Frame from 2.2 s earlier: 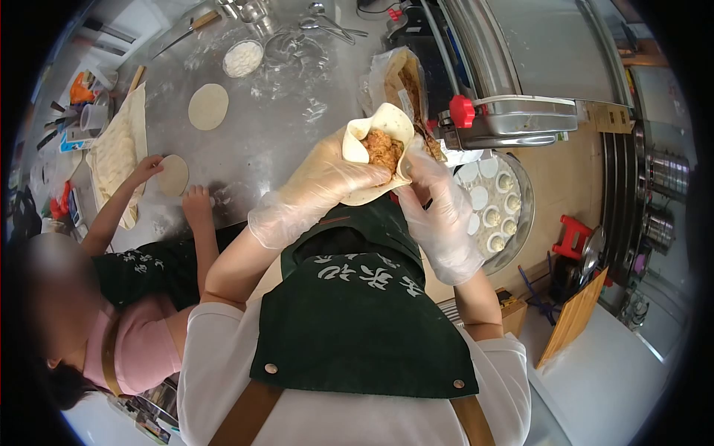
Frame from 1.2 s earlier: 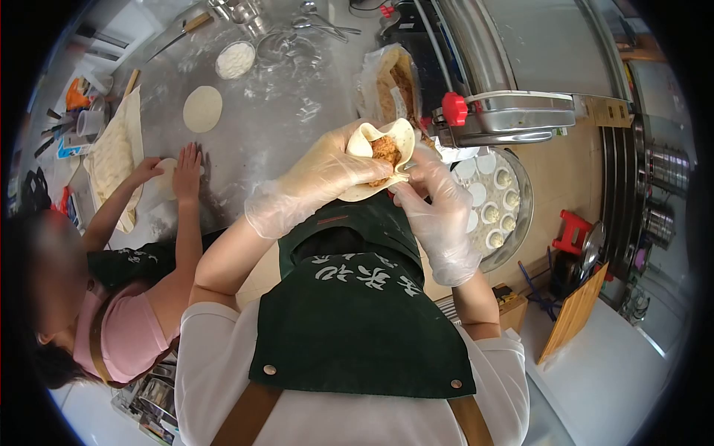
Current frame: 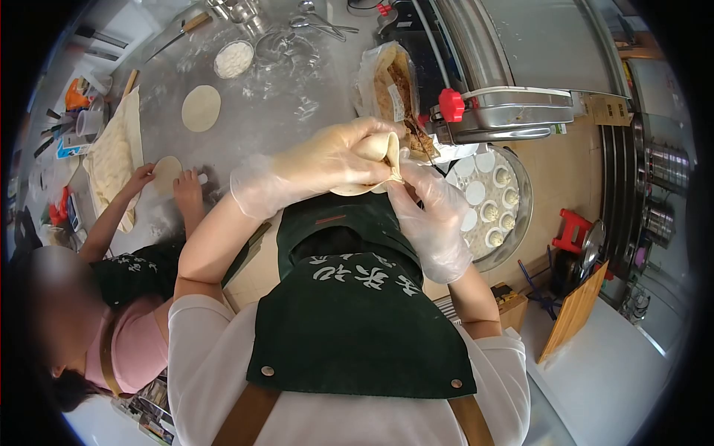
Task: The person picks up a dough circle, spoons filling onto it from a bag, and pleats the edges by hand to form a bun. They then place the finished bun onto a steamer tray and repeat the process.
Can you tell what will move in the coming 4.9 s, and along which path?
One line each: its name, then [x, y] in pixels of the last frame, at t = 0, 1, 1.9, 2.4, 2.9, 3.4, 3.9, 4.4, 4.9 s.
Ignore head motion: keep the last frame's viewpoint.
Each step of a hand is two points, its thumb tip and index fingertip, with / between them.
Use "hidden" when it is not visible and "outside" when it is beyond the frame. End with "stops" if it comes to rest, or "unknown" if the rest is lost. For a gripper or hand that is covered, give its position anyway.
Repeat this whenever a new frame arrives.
filled pleated dough bun: [377, 159] [370, 148] [378, 158] [376, 152] [379, 161] [384, 151] [390, 155] [385, 157] [380, 195]
left hand: [385, 175]/[400, 142] [385, 162]/[391, 142] [380, 159]/[401, 139] [384, 150]/[388, 127] [375, 158]/[391, 127] [382, 155]/[391, 118] [389, 157]/[398, 123] [337, 120]/[401, 122] [399, 107]/[428, 188]
right hand: [393, 177]/[397, 162] [380, 180]/[391, 153] [383, 176]/[394, 149] [381, 170]/[393, 149] [382, 173]/[393, 153] [382, 174]/[396, 155] [390, 165]/[402, 152] [394, 172]/[408, 161] [402, 216]/[387, 200]

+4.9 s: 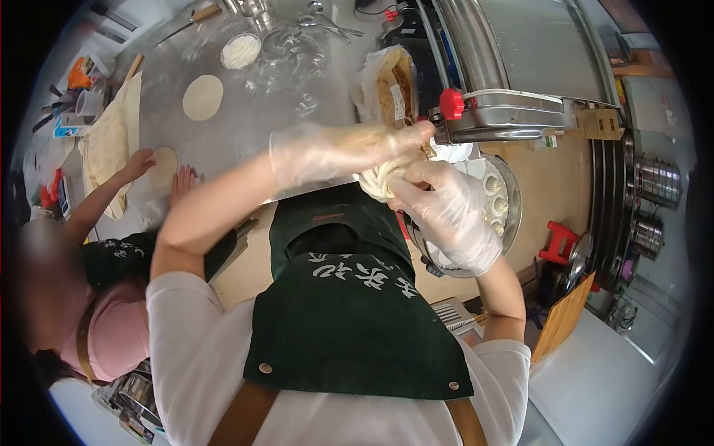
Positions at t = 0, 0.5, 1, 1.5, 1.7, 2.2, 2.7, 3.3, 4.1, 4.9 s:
filled pleated dough bun: [385, 178] [390, 198] [397, 180] [412, 169] [417, 175] [428, 223] [425, 231] [387, 184] [440, 173] [367, 191]
left hand: [409, 96]/[431, 174] [409, 117]/[440, 189] [395, 118]/[434, 163] [388, 118]/[438, 141] [402, 127]/[451, 150] [444, 153]/[465, 210] [411, 166]/[453, 207] [337, 136]/[407, 152] [385, 114]/[458, 131] [308, 131]/[395, 144]
right hand: [403, 203]/[391, 184] [410, 207]/[394, 184] [404, 195]/[408, 169] [414, 183]/[432, 151] [421, 188]/[435, 162] [448, 231]/[443, 218] [437, 246]/[442, 238] [516, 146]/[527, 122] [484, 205]/[485, 165] [386, 203]/[383, 164]

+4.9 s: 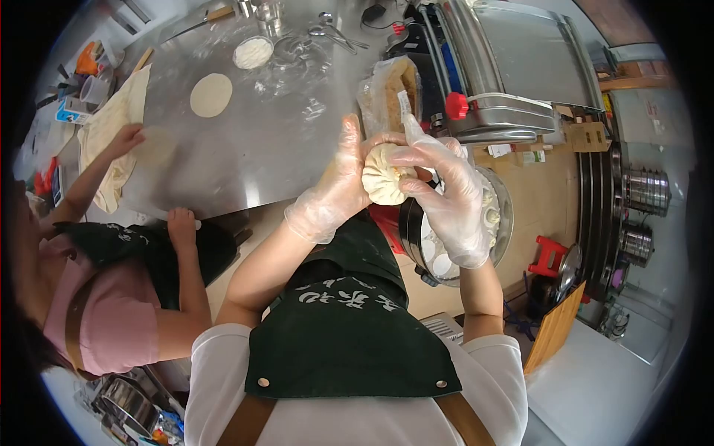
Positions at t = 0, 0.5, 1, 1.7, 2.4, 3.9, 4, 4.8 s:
filled pleated dough bun: [386, 174] [323, 205] [308, 155] [308, 154] [311, 152] stops
left hand: [334, 115]/[411, 134] [288, 171]/[338, 178] [287, 151]/[288, 126] [294, 158]/[297, 136] [289, 157]/[299, 137] [288, 153]/[297, 138] [287, 149]/[298, 134] [287, 157]/[298, 139]
right hand: [405, 183]/[408, 141] [319, 227]/[320, 182] [307, 169]/[328, 140] [326, 154]/[327, 137] [333, 147]/[335, 135] [334, 147]/[331, 134] [333, 151]/[333, 138] [342, 147]/[342, 136]

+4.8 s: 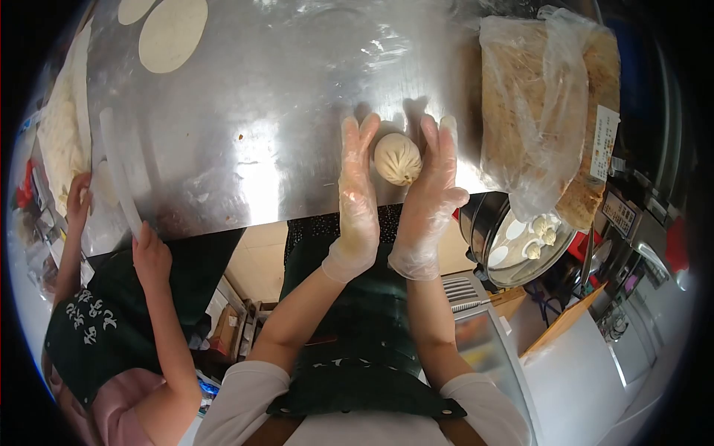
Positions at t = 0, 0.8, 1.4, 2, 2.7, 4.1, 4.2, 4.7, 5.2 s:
filled pleated dough bun: [397, 158] [386, 156] [469, 248] [512, 269] [512, 265] hidden hidden hidden hidden
left hand: [343, 200]/[358, 118] [286, 216]/[307, 145] [461, 249]/[467, 224] [513, 264]/[501, 256] [496, 268]/[491, 250] [234, 249]/[249, 234] [229, 231]/[250, 215] [232, 206]/[258, 205] [251, 211]/[278, 210]
right hand: [476, 193]/[451, 124] [381, 179]/[394, 119] [447, 252]/[487, 221] [509, 267]/[517, 265] [513, 270]/[526, 271] [237, 152]/[236, 148] [228, 191]/[223, 189] [230, 218]/[196, 217] [238, 146]/[208, 134]

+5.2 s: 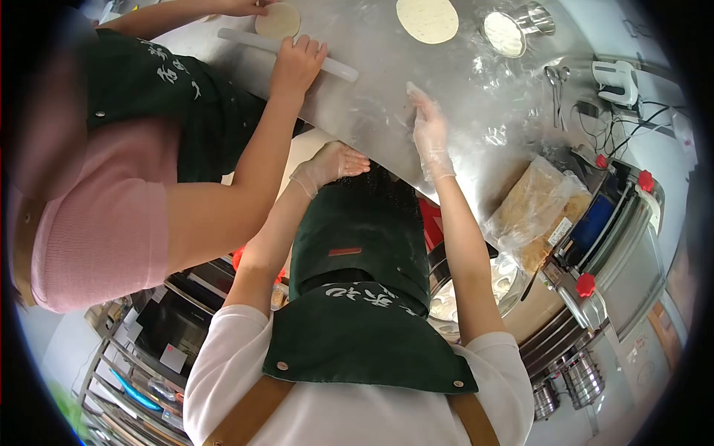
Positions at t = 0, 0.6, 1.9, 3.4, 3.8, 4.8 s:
plastic bag of filling: [538, 212] [538, 212] [538, 212] [538, 212] [555, 206] [533, 210]
left hand: [351, 144]/[363, 158] [354, 151]/[368, 162] [594, 248]/[587, 252] [571, 231]/[557, 231] [572, 210]/[560, 211] [560, 219]/[554, 208]
right hand: [416, 111]/[410, 89] [393, 85]/[378, 69] [518, 290]/[524, 280] [569, 266]/[578, 255] [551, 246]/[572, 242] [505, 263]/[514, 259]

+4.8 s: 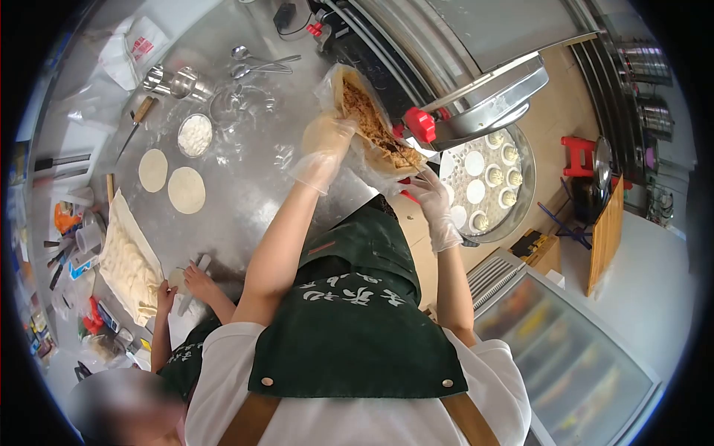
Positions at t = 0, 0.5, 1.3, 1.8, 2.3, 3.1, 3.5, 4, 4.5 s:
plastic bag of filling: [368, 125] [349, 138] [355, 146] [358, 145] [355, 144] [349, 134] [353, 132] stops
metal filling spoon: [419, 181] [419, 181] [419, 181] [415, 160] [392, 147] [391, 151] [393, 141] [373, 156] [384, 156]
left hand: [352, 122]/[342, 124] [320, 154]/[321, 152] [344, 108]/[352, 100] [349, 106]/[354, 99] [347, 108]/[350, 103] [294, 101]/[302, 96] [299, 107]/[313, 109] [270, 112]/[298, 98] [213, 221]/[228, 204]
right hand: [406, 184]/[416, 163] [373, 170]/[386, 155] [388, 172]/[395, 163] [430, 172]/[434, 158] [399, 179]/[403, 159] [402, 175]/[399, 146] [404, 159]/[398, 145] [363, 169]/[354, 122] [181, 188]/[175, 174]

